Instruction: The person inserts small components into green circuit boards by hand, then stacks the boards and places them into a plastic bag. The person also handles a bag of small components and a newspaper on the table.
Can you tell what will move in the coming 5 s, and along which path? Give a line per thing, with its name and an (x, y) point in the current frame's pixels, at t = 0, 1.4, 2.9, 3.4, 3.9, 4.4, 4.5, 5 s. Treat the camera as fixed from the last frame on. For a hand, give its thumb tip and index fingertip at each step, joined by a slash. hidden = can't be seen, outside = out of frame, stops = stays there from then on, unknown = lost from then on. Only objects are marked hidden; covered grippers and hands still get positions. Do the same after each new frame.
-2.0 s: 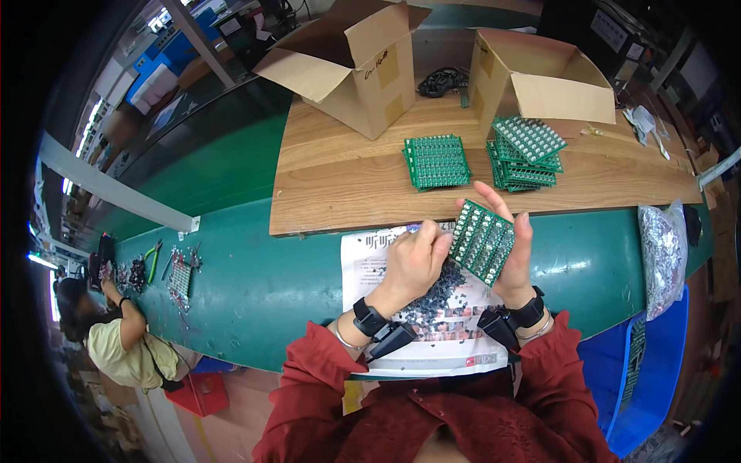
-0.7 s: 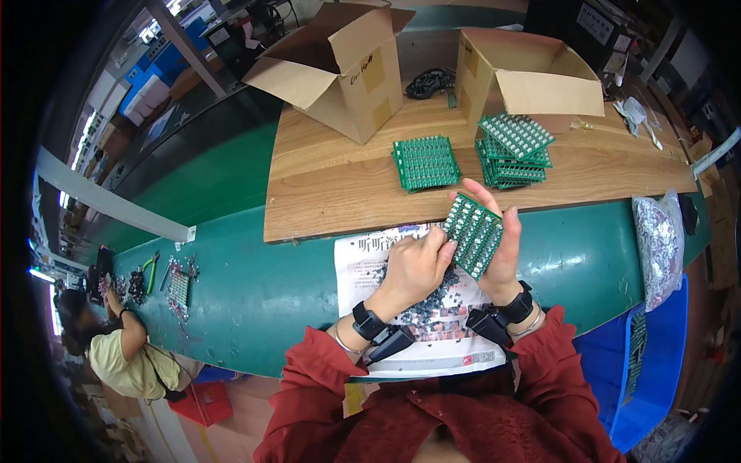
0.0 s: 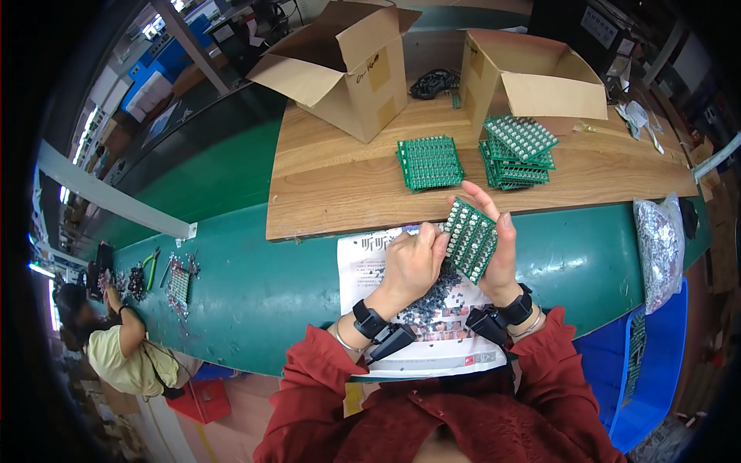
left hand: (442, 237)/(438, 238) (454, 240)/(446, 243) (460, 252)/(455, 251) (470, 262)/(459, 258) (467, 258)/(459, 256) (461, 255)/(456, 251) stops
right hand: (507, 210)/(463, 187) (500, 213)/(460, 189) (521, 200)/(477, 181) (515, 200)/(477, 179) (508, 205)/(472, 182) (501, 211)/(468, 184) (503, 208)/(467, 184) (488, 221)/(461, 186)

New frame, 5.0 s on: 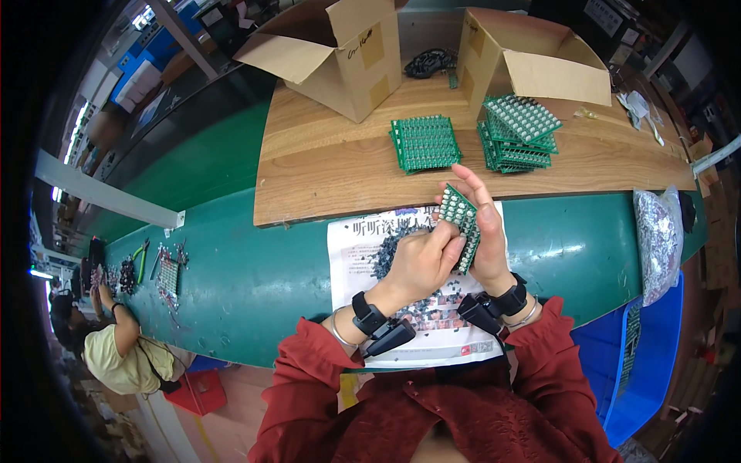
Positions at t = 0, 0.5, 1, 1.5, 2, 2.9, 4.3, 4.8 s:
green circuit board: (461, 226) (459, 226) (454, 231) (458, 229) (458, 230) (460, 225) (417, 221) (427, 240)
left hand: (455, 239)/(452, 238) (452, 239)/(449, 238) (450, 237)/(446, 231) (448, 234)/(444, 227) (458, 242)/(453, 238) (466, 251)/(461, 246) (396, 222)/(410, 180) (402, 245)/(421, 210)
right hand: (486, 205)/(457, 168) (489, 201)/(455, 169) (478, 209)/(445, 174) (483, 203)/(446, 175) (487, 197)/(443, 186) (501, 187)/(450, 179) (474, 193)/(473, 169) (445, 215)/(446, 198)

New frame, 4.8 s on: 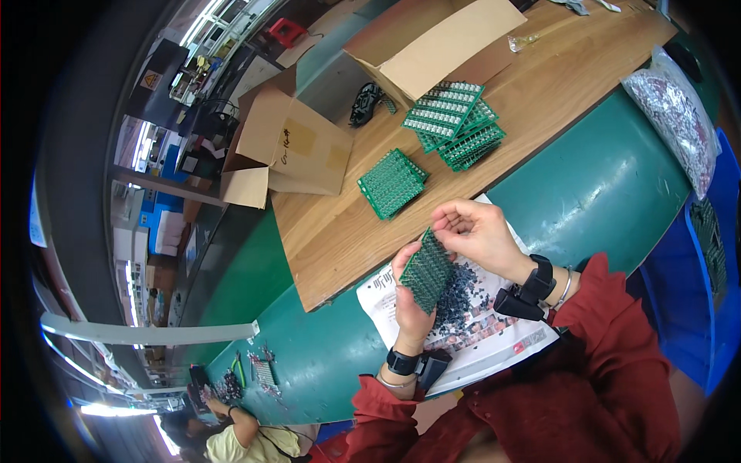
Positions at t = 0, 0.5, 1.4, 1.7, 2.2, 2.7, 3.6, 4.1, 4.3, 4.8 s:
green circuit board: (426, 271) (412, 272) (411, 274) (416, 274) (406, 273) (399, 274) stops
left hand: (398, 290)/(415, 244) (389, 292)/(398, 245) (384, 294)/(393, 249) (391, 296)/(395, 249) (375, 292)/(387, 247) (363, 294)/(377, 249) stops
right hand: (439, 236)/(433, 221) (439, 238)/(431, 224) (433, 246)/(425, 229) (431, 248)/(420, 232) (434, 249)/(424, 230) (432, 257)/(422, 242) (430, 261)/(423, 249) (430, 260)/(419, 243) (431, 258)/(420, 240) (427, 263)/(417, 241)

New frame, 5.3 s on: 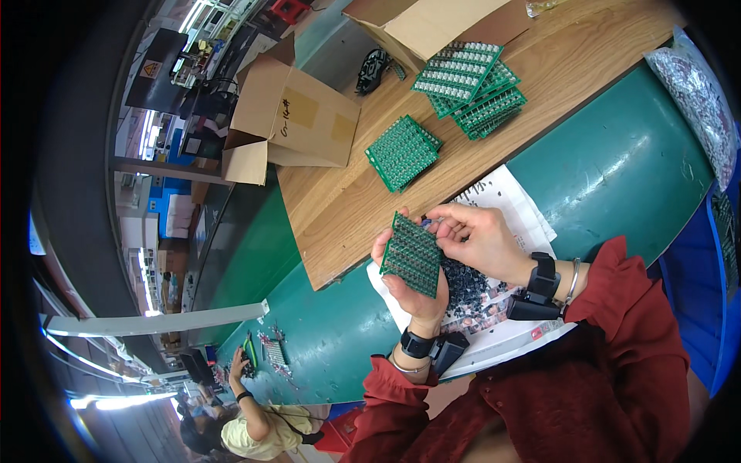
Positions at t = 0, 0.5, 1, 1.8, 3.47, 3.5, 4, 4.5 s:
green circuit board: (411, 255) (413, 256) (415, 256) (433, 258) (428, 256) (428, 256) (421, 253) (415, 254)
left hand: (380, 282)/(388, 229) (380, 281)/(386, 230) (392, 282)/(392, 230) (420, 287)/(411, 233) (415, 279)/(404, 219) (410, 277)/(402, 218) (396, 279)/(396, 217) (382, 279)/(390, 218)
right hand: (442, 240)/(431, 220) (445, 235)/(432, 211) (446, 231)/(433, 207) (445, 227)/(431, 203) (444, 226)/(431, 194) (444, 225)/(431, 194) (442, 230)/(429, 201) (445, 233)/(428, 202)

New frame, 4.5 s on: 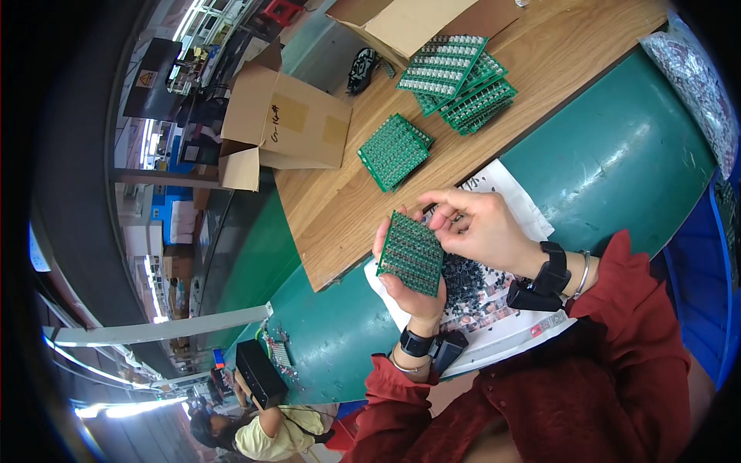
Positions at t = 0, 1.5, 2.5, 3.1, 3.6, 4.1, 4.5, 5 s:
green circuit board: (410, 253) (407, 257) (417, 258) (426, 257) (435, 255) (414, 245) (428, 251) (431, 256)
left hand: (376, 280)/(384, 218) (376, 284)/(377, 223) (402, 287)/(387, 223) (420, 285)/(394, 220) (436, 282)/(404, 222) (371, 258)/(395, 208) (384, 262)/(412, 207) (405, 278)/(408, 218)
right hand: (440, 231)/(421, 200) (436, 247)/(421, 226) (437, 241)/(419, 217) (434, 235)/(419, 205) (434, 228)/(418, 196) (436, 233)/(419, 202) (430, 231)/(414, 202) (435, 230)/(421, 212)

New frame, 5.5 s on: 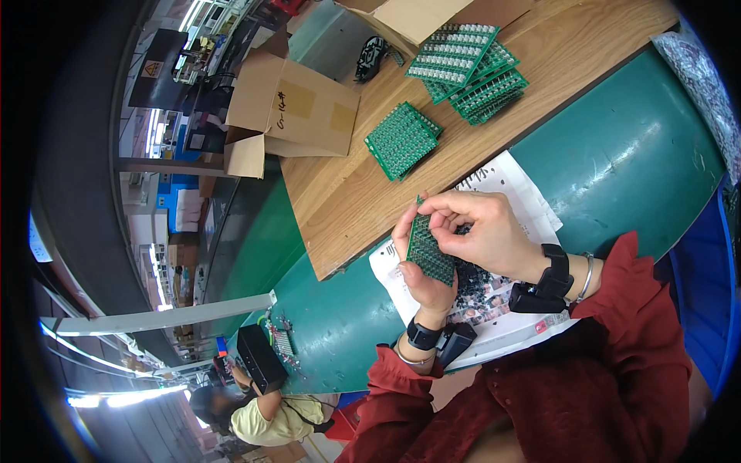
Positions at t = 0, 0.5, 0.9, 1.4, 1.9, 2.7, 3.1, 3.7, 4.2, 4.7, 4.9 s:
green circuit board: (430, 244) (420, 243) (414, 242) (406, 243) (410, 242) (413, 244) (418, 243) (424, 241) stops
left hand: (397, 269)/(409, 208) (376, 268)/(397, 208) (368, 266)/(390, 208) (360, 266)/(380, 210) (365, 266)/(384, 208) (373, 268)/(387, 211) (381, 269)/(391, 209) (393, 273)/(396, 211) (407, 275)/(401, 212) (393, 266)/(405, 207) (395, 269)/(409, 206)
right hand: (440, 229)/(424, 208) (440, 236)/(423, 210) (442, 237)/(425, 211) (446, 235)/(426, 209) (446, 240)/(427, 218) (438, 246)/(420, 219) (438, 239)/(419, 209) (433, 236)/(415, 205) (432, 234)/(410, 195) (439, 226)/(420, 197) (434, 234)/(415, 204)

